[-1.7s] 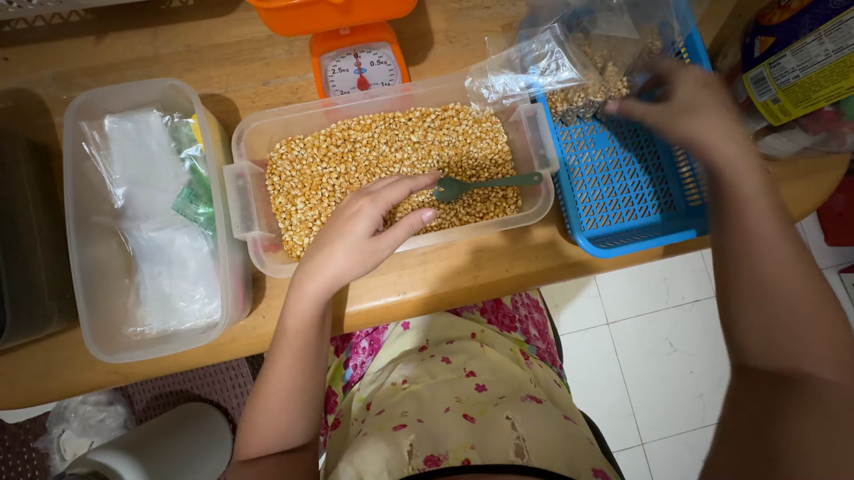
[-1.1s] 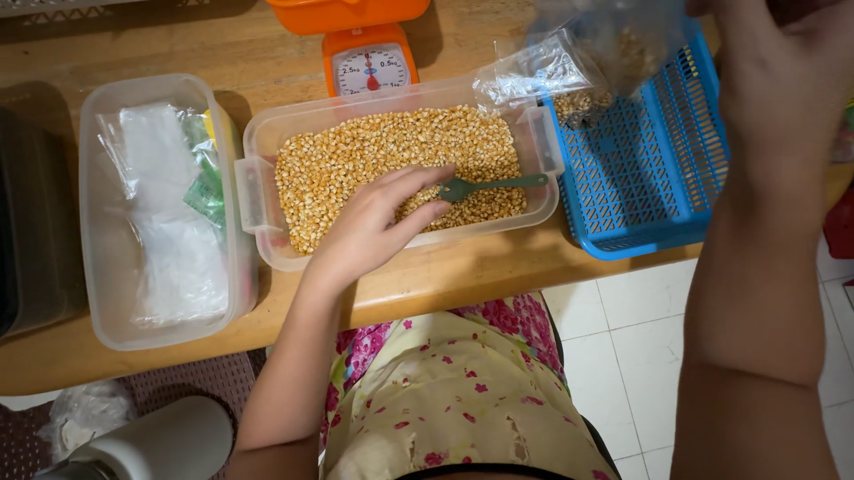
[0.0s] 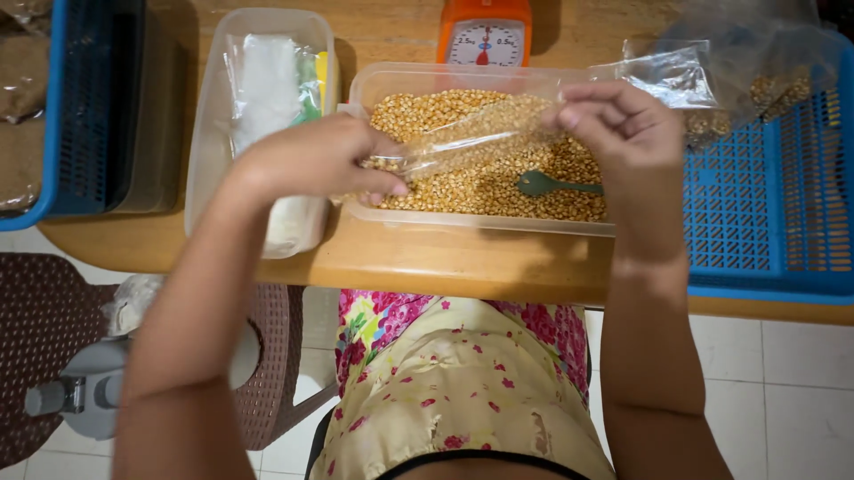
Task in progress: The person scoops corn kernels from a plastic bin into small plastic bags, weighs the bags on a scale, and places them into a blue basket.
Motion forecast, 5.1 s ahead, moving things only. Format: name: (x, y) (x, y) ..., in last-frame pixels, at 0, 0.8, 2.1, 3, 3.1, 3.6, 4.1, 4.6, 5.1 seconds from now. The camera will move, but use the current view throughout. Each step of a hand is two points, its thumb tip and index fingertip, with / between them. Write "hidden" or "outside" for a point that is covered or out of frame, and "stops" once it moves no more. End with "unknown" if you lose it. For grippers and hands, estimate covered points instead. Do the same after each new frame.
clear bag filled with corn: (447, 147) (423, 153) (416, 121) (519, 134) (513, 136) (512, 147) (519, 148) (514, 148) (510, 153)
left hand: (406, 195)/(411, 165) (393, 162)/(366, 174) (407, 136)/(374, 153) (534, 75)/(590, 76) (531, 72)/(588, 63) (516, 50)/(584, 44) (530, 58)/(592, 51) (522, 54)/(584, 49) (521, 47)/(588, 48)
right hand: (565, 112)/(560, 98) (506, 179)/(497, 143) (559, 116)/(564, 79) (483, 180)/(494, 114) (478, 189)/(471, 183) (484, 200)/(477, 187) (495, 186)/(479, 178) (484, 197)/(468, 190) (480, 205)/(476, 178)

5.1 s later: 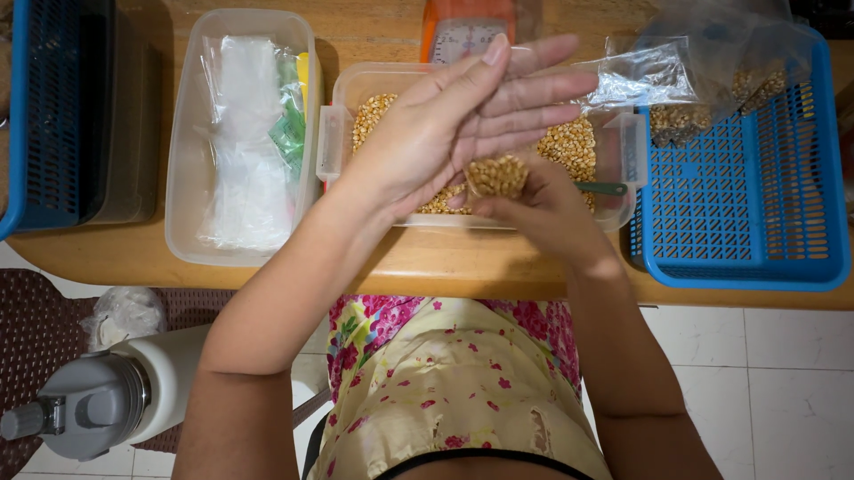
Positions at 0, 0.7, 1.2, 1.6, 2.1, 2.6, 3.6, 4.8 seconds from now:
clear bag filled with corn: (496, 155) (490, 144) (531, 133) (526, 139) (660, 150) (762, 113) (729, 100) (714, 110)
left hand: (504, 49)/(571, 48) (484, 12)/(554, 11) (558, 68)/(614, 42) (532, 197)/(549, 136) (531, 204)/(559, 171) (502, 174)/(516, 142) (500, 178)/(515, 143) (503, 184)/(516, 146)
right hand: (468, 207)/(463, 180) (470, 200)/(458, 178) (492, 162)/(473, 160) (516, 127)/(488, 116) (786, 57)/(766, 57) outside/(835, 66) (822, 20)/(797, 54) (689, 155)/(713, 132)

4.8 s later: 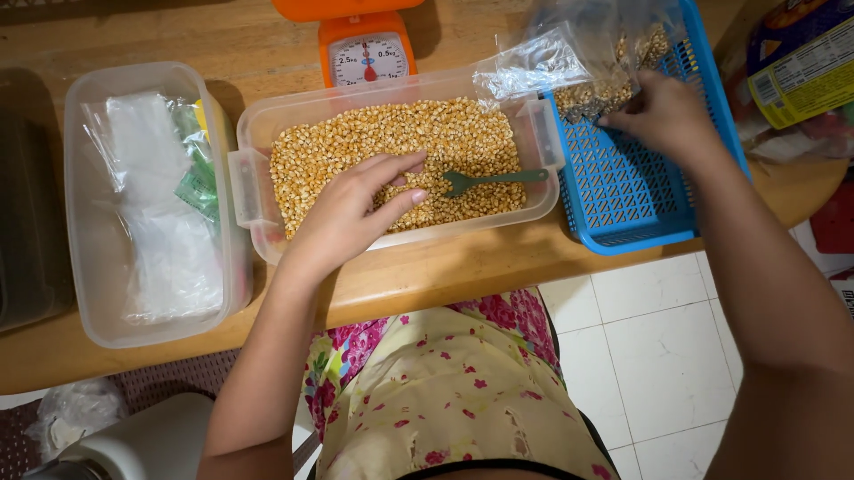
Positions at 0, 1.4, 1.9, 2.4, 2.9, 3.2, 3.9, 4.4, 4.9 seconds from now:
narrow clear plastic bag: hidden hidden (158, 244) (291, 204) (387, 212) (381, 194) (349, 179) stops
left hand: (422, 194)/(428, 153) (316, 189)/(309, 151) (184, 220)/(137, 194) (269, 228)/(289, 209) (338, 268)/(340, 191) (283, 207)/(298, 175) (433, 180)/(409, 138) (427, 181)/(406, 165) (409, 168)/(405, 164)
right hand: (601, 123)/(618, 97) (522, 112)/(545, 19) (417, 199)/(413, 142) (363, 290)/(340, 227) (419, 174)/(411, 178) (463, 138)/(451, 131) (425, 143)/(427, 142) (425, 147)/(424, 167) (417, 162)/(420, 166)

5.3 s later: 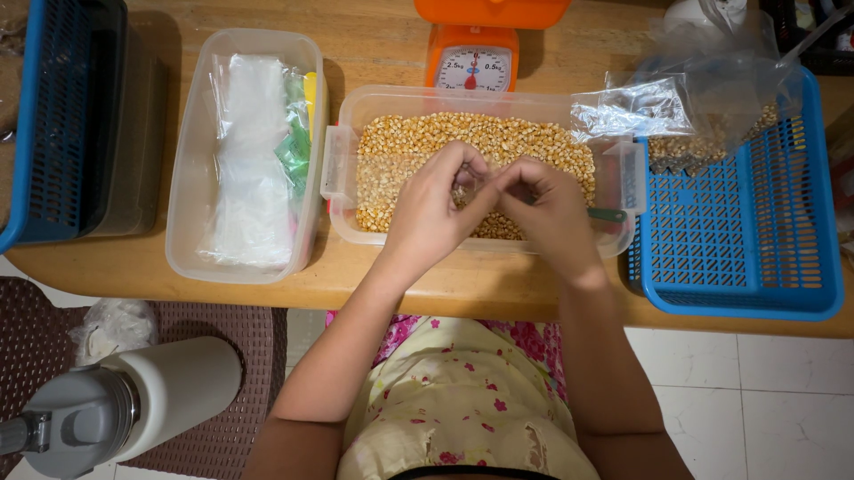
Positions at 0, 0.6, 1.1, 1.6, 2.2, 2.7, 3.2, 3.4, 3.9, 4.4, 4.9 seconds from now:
narrow clear plastic bag: (424, 180) (423, 179) (423, 176) (423, 185) (419, 198) stops
green plastic spoon: (591, 213) (591, 213) (591, 213) (591, 213) (558, 206) (536, 181) (539, 178) (550, 178) (535, 191) (517, 191) (493, 197)
left hand: (503, 188)/(488, 178) (474, 174)/(476, 169) (479, 175)/(479, 176) (493, 176)/(496, 172) (478, 168)/(481, 165) stops
right hand: (478, 191)/(491, 194) (490, 178)/(485, 191) (489, 182)/(493, 183) (497, 172)/(497, 187) (566, 205)/(567, 199) (539, 183)/(540, 175) (544, 182)/(542, 173) (569, 185)/(563, 175) (553, 196)/(546, 180) (539, 185)/(535, 179) (534, 161)/(541, 189)

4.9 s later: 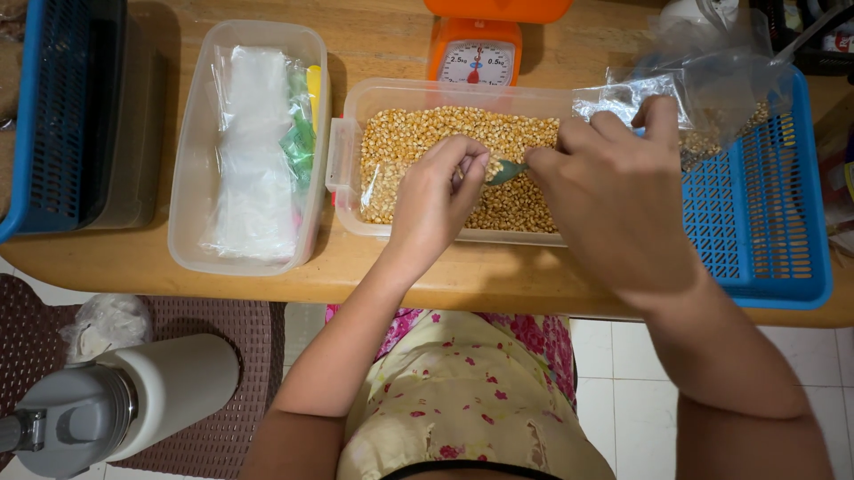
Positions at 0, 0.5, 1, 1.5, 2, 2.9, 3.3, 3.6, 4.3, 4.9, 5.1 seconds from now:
green plastic spoon: (520, 168) (566, 133) (544, 169) (537, 166) (562, 166) (532, 175) (529, 172) (567, 149) (536, 168) (548, 164) (552, 166)
right hand: (540, 150)/(546, 178) (586, 128)/(591, 130) (550, 177)/(551, 168) (555, 177)/(553, 164) (579, 184)/(570, 167) (548, 178)/(542, 171) (548, 161)/(537, 167) (592, 154)/(584, 144) (537, 176)/(537, 170) (556, 173)/(551, 163) (569, 179)/(562, 167)

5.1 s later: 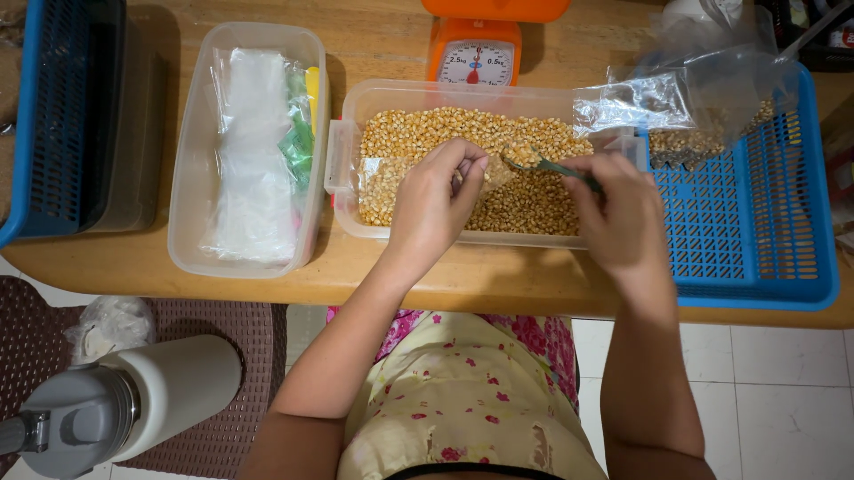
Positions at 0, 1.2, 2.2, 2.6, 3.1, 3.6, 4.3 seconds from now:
green plastic spoon: (552, 167) (534, 174) (528, 164) (548, 167) (565, 178) (535, 178) (567, 151)
right hand: (570, 180)/(563, 167) (546, 167)/(542, 166) (527, 171)/(530, 164) (557, 177)/(554, 167) (589, 192)/(576, 176) (551, 183)/(543, 173) (595, 152)/(588, 148)

